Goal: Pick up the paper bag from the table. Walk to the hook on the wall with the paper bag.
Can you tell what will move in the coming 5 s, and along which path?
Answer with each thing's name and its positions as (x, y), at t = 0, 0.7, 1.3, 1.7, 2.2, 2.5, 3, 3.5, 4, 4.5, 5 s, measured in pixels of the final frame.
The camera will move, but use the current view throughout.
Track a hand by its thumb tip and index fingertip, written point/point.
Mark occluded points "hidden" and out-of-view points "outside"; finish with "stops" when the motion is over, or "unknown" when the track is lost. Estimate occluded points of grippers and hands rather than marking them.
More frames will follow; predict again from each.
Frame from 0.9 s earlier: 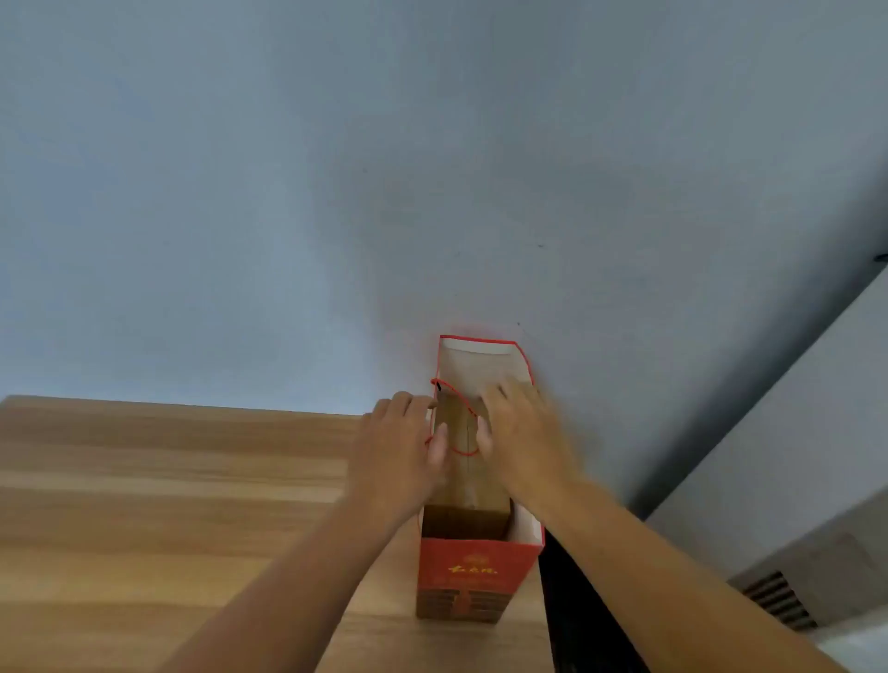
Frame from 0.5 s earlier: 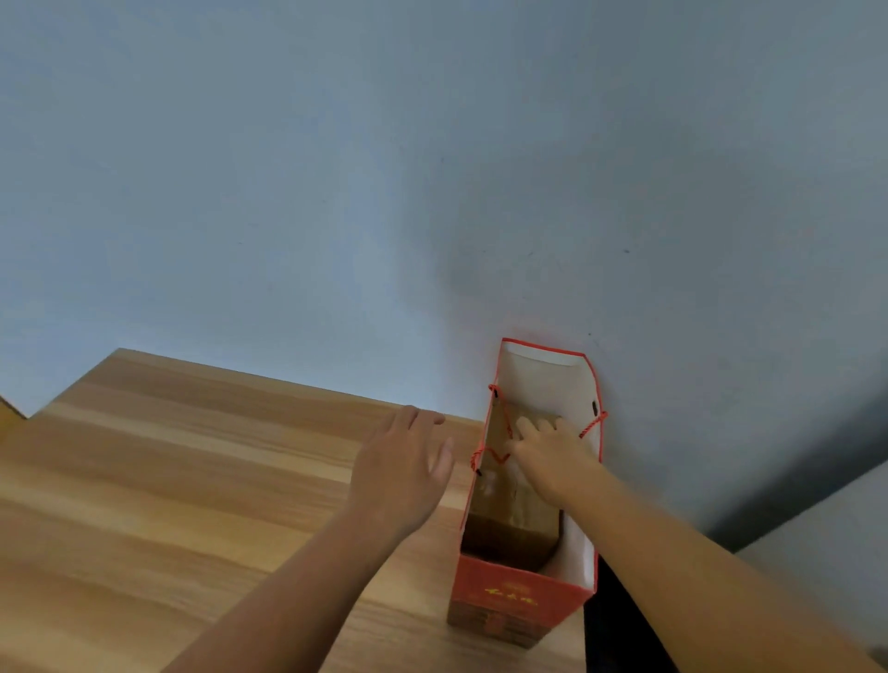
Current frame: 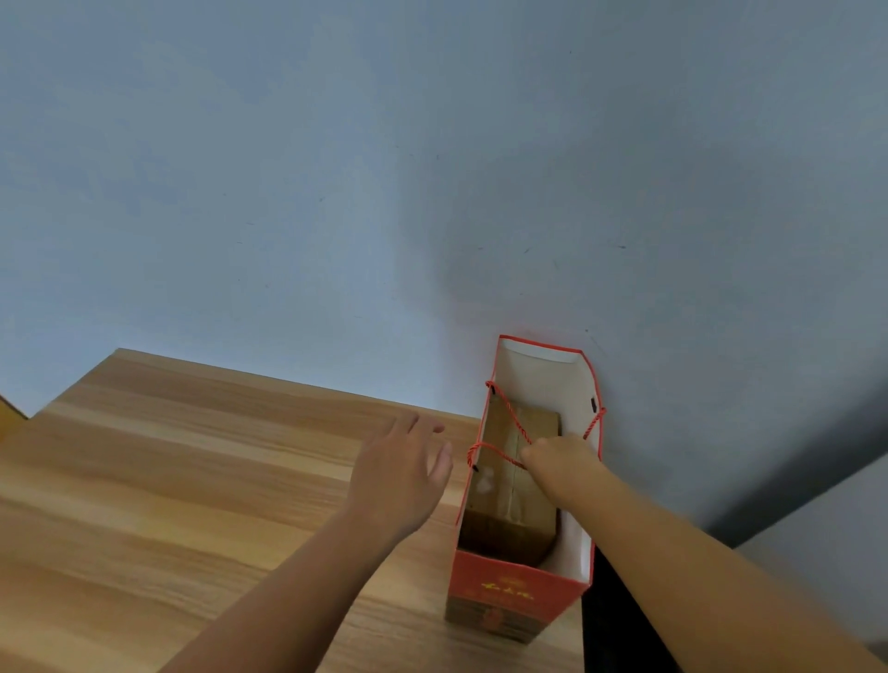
red paper gift bag with rope handles: (523, 509) (503, 536) (377, 615) outside hidden hidden hidden hidden outside outside outside
left hand: (450, 441)/(444, 422) (542, 373)/(525, 367) (274, 390)/(286, 382) outside unknown
right hand: (561, 467)/(546, 462) (540, 345)/(541, 349) (373, 380)/(385, 405) outside unknown

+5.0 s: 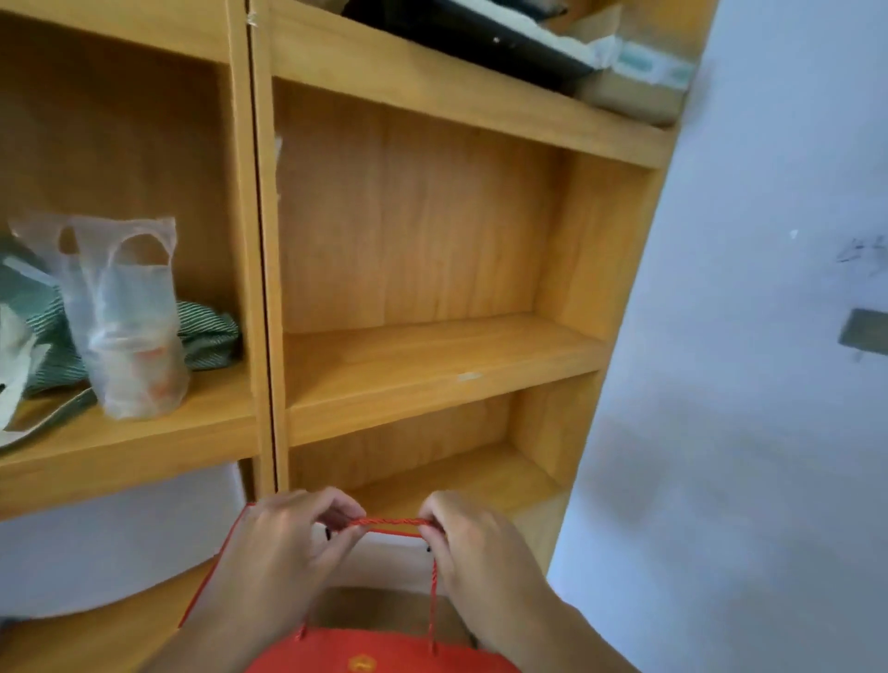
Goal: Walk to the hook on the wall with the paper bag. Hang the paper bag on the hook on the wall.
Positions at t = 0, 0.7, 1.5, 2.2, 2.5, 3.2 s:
red paper gift bag with rope handles: (372, 648) (603, 587) (732, 509) (766, 409) (785, 409) (790, 435)
left hand: (366, 538)/(362, 534) (605, 506)/(602, 502) (735, 415)/(741, 409) (785, 344)/(788, 341) (813, 333)/(817, 328) (820, 366)/(824, 361)
right hand: (420, 520)/(424, 523) (664, 504)/(661, 510) (803, 438)/(804, 438) (837, 362)/(836, 364) (865, 348)/(863, 347) (856, 376)/(854, 376)

